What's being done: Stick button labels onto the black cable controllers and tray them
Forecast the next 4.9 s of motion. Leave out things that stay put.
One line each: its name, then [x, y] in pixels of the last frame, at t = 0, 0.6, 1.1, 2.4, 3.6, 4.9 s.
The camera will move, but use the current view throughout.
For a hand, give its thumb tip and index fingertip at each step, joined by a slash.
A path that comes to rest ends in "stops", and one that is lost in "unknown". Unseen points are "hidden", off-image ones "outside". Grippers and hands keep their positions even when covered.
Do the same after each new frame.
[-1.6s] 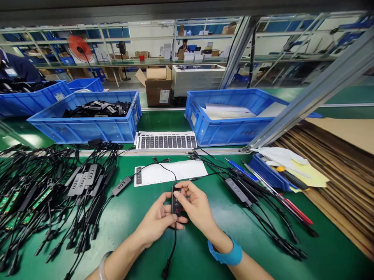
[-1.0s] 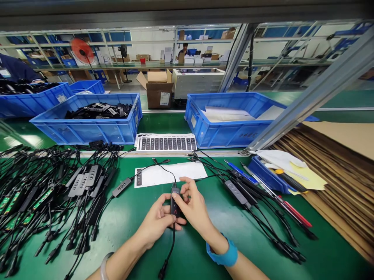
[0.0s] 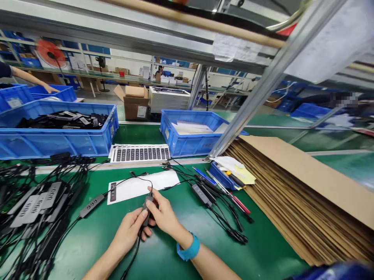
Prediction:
black cable controller: [146, 211] [208, 194] stops
black cable controller: [92, 205] [92, 205] [92, 205] hidden [145, 210] [145, 207]
black button label: [113, 191] [113, 191] [116, 195] [152, 192] [145, 209] [144, 206]
left hand: [150, 208]/[153, 221] [151, 222]/[146, 197] [147, 217]/[147, 209] unknown
right hand: [150, 199]/[146, 186] [153, 184]/[149, 183] [114, 192]/[120, 190] [157, 183]/[157, 187] [146, 202]/[148, 199] [140, 218]/[145, 190]

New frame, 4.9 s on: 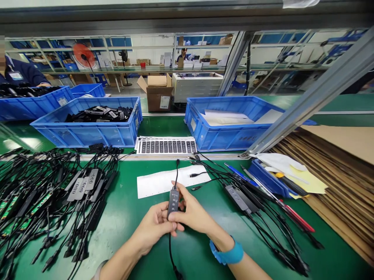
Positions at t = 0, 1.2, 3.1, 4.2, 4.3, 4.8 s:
black cable controller: [174, 203] [208, 182] hidden hidden hidden hidden
sheet of black button labels: [167, 146] [167, 146] [156, 153] [177, 238] [175, 234] [173, 233]
left hand: [185, 225]/[184, 210] [171, 208]/[170, 197] [152, 201]/[160, 187] [172, 237]/[170, 238] [177, 238]/[173, 235] [186, 237]/[182, 236]
right hand: [168, 212]/[171, 184] [206, 176]/[201, 166] [165, 159]/[164, 163] [186, 238]/[180, 246] [183, 238]/[180, 245] [195, 237]/[192, 243]

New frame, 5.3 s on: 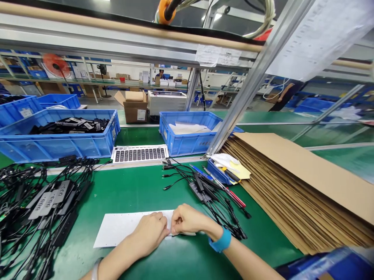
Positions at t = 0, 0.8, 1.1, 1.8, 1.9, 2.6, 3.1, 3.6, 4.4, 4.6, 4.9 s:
sheet of black button labels: [144, 228] [140, 225] [151, 223] [148, 222] [150, 221] [150, 220] [151, 219] [146, 214] [136, 208] [135, 205] [130, 206]
left hand: [166, 230]/[163, 229] [166, 226]/[165, 226] [135, 246]/[137, 237] [120, 236]/[121, 240] [116, 234]/[115, 242] [104, 233]/[108, 236] [129, 224]/[126, 230] [118, 220]/[119, 221] [103, 217]/[105, 219] [101, 212]/[99, 218] [95, 211]/[96, 216]
right hand: [174, 231]/[172, 235] [182, 219]/[179, 223] [182, 220]/[181, 225] [141, 229]/[139, 237] [142, 229]/[140, 237] [142, 228]/[142, 235] [141, 223]/[139, 229] [154, 214]/[152, 217] [171, 199]/[168, 202] [170, 191]/[170, 192] [175, 187]/[173, 187]

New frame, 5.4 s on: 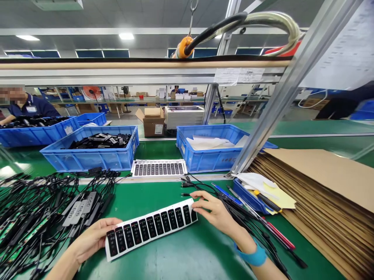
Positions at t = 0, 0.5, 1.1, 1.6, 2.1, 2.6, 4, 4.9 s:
sheet of black button labels: [152, 227] [138, 190] [142, 192] stops
black cable controller: hidden hidden [85, 209] [150, 205] [169, 229] [169, 230] [170, 232] [165, 233]
black button label: [193, 213] [218, 193] [200, 199] [184, 201] [170, 228] [170, 229] [170, 232] [165, 233]
black button label: [187, 215] [151, 167] stops
black button label: [179, 217] [149, 172] stops
left hand: [120, 225]/[124, 227] [122, 198]/[126, 198] [90, 208]/[87, 208] [152, 215]/[152, 206] [174, 245]/[173, 224] [174, 244]/[173, 224] [174, 241]/[174, 225] [169, 229]/[173, 240]
right hand: [197, 206]/[192, 208] [222, 183]/[222, 181] [202, 191]/[203, 184] [189, 197]/[191, 199] [171, 213]/[175, 216] [170, 217]/[174, 218] [170, 219]/[174, 217] [166, 229]/[163, 211]

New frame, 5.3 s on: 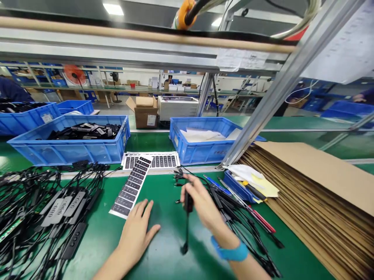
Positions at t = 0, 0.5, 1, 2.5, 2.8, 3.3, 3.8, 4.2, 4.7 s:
sheet of black button labels: [132, 185] [142, 191] stops
black cable controller: [189, 199] [221, 189] hidden hidden hidden hidden hidden hidden hidden
black cable controller: hidden hidden hidden [103, 182] [161, 219] stops
black button label: [144, 160] [165, 177] [166, 179] [176, 194] [183, 202] [166, 220] [166, 219] [166, 219] [163, 217]
black button label: [143, 164] [160, 179] stops
left hand: [157, 222]/[155, 204] [138, 214]/[141, 200] [134, 214]/[138, 202] [108, 190]/[111, 182] [168, 229]/[165, 214] [169, 237]/[168, 214] [170, 233]/[169, 213] [171, 233]/[170, 213] [171, 238]/[172, 226]
right hand: [186, 183]/[182, 176] [211, 180]/[205, 176] [162, 167]/[165, 169] [185, 190]/[185, 189] [189, 194]/[188, 193] [164, 210]/[168, 209] [164, 211]/[167, 210] [164, 213]/[166, 210] [158, 230]/[162, 204]

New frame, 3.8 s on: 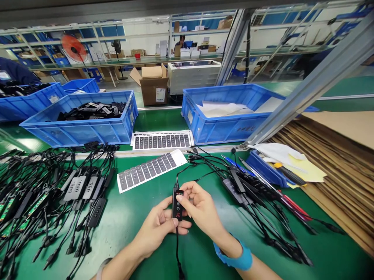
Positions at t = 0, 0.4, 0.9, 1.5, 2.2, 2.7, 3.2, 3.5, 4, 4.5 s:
black cable controller: [176, 205] [177, 205] [176, 202] [173, 205] [267, 172] [276, 191] stops
black button label: [179, 205] [179, 204] [177, 204] [176, 211] hidden hidden hidden hidden hidden hidden
black cable controller: [99, 187] [99, 187] [99, 187] [99, 187] [99, 187] [99, 187] [93, 185] [90, 179] [140, 171] [168, 196]
black button label: [171, 160] [171, 160] [171, 160] [171, 160] [172, 164] [174, 169] [185, 171] [180, 176] [184, 177] [178, 197]
left hand: [183, 219]/[182, 196] [185, 219]/[183, 195] [185, 224]/[185, 209] [178, 207]/[179, 218] [152, 195]/[147, 179] [149, 195]/[145, 178] [105, 190]/[104, 183] [92, 178]/[91, 175] [139, 175]/[143, 171] [177, 213]/[176, 190]
right hand: [176, 195]/[180, 193] [176, 196]/[179, 193] [170, 212]/[174, 187] [174, 203]/[169, 192] [252, 162]/[246, 152] [168, 157]/[171, 160] [193, 167]/[194, 169] [188, 174]/[189, 175] [194, 173]/[193, 175] [181, 186]/[182, 187]

